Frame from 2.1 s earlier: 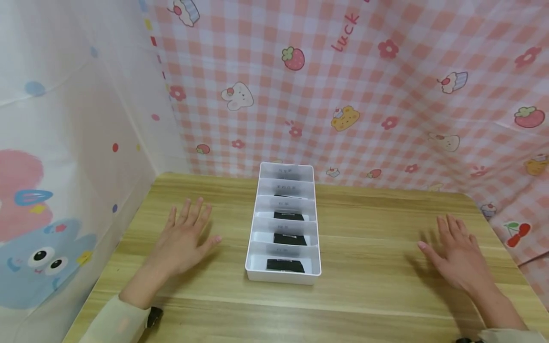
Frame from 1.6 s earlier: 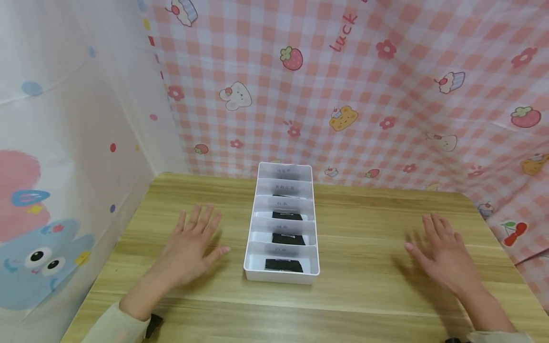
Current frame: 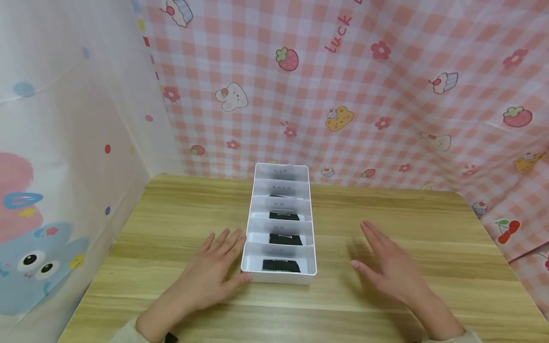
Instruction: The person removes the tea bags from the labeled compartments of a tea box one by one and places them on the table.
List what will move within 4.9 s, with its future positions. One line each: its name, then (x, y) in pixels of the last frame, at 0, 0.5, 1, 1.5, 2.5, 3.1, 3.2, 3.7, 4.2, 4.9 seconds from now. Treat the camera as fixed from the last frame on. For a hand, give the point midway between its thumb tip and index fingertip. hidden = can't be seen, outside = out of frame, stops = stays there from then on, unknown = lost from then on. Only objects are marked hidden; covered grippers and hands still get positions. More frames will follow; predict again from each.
white-and-black tea bag packet: (281, 266) (281, 266) (281, 266) (281, 266) (278, 266) (278, 269) (279, 269) (282, 269) (290, 261) (301, 240)
right hand: (351, 240) (328, 250) (306, 260) (290, 265) (283, 269) (284, 270) (285, 269) (287, 264) (294, 251) (309, 230)

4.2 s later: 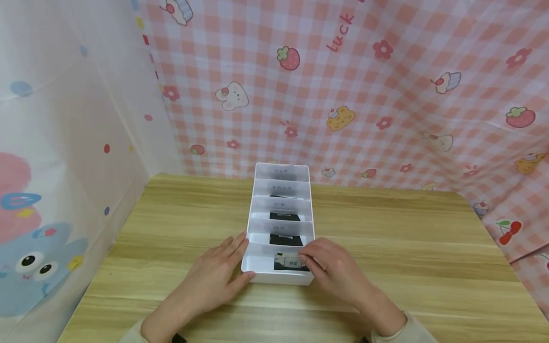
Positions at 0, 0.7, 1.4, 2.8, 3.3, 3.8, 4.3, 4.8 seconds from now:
white-and-black tea bag packet: (291, 262) (302, 241) (319, 218) (338, 203) (338, 213) (338, 219) stops
right hand: (295, 252) (310, 231) (328, 208) (342, 190) (339, 199) stops

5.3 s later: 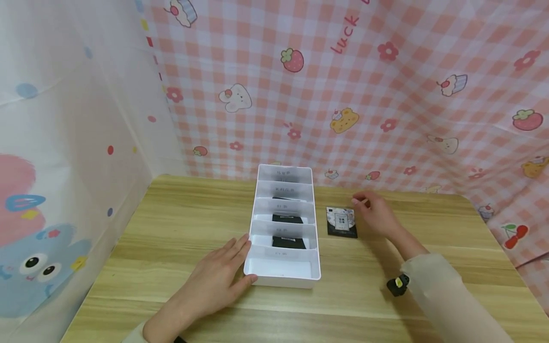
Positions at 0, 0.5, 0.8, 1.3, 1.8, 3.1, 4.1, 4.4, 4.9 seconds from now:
right hand: (349, 197) (346, 197) (344, 200) (337, 207) (324, 217) (286, 237) (283, 246) stops

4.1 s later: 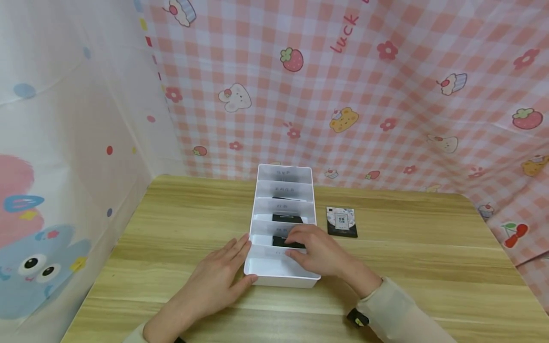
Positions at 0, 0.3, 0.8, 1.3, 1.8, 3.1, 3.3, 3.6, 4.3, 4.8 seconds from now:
green-and-black tea bag packet: (287, 243) (287, 243) (287, 244) (287, 246) (290, 246) (304, 229) (309, 226) (322, 221) (355, 213) (372, 212)
right hand: (283, 246) (283, 248) (283, 250) (285, 250) (288, 246) (307, 220) (314, 215) (324, 209) (355, 200) (370, 197)

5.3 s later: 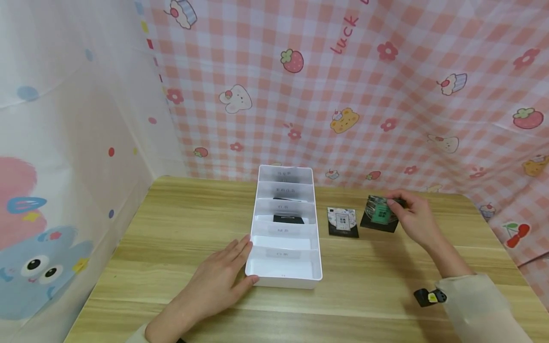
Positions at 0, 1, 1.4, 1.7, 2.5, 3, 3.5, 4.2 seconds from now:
green-and-black tea bag packet: (380, 213) (381, 221) (378, 224) (375, 225) (379, 225) stops
right hand: (379, 197) (378, 205) (374, 206) (370, 208) (370, 209) (372, 207) (375, 200) (370, 198)

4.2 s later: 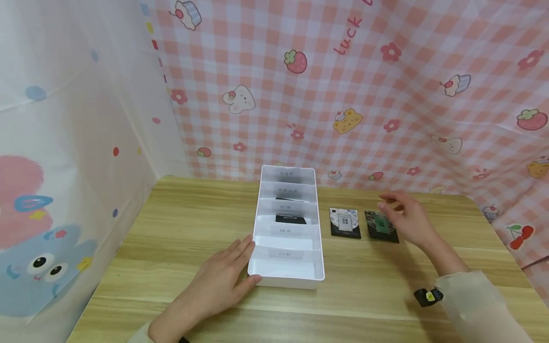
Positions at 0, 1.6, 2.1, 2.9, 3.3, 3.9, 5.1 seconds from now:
right hand: (373, 198) (321, 210) (306, 213) (292, 221) stops

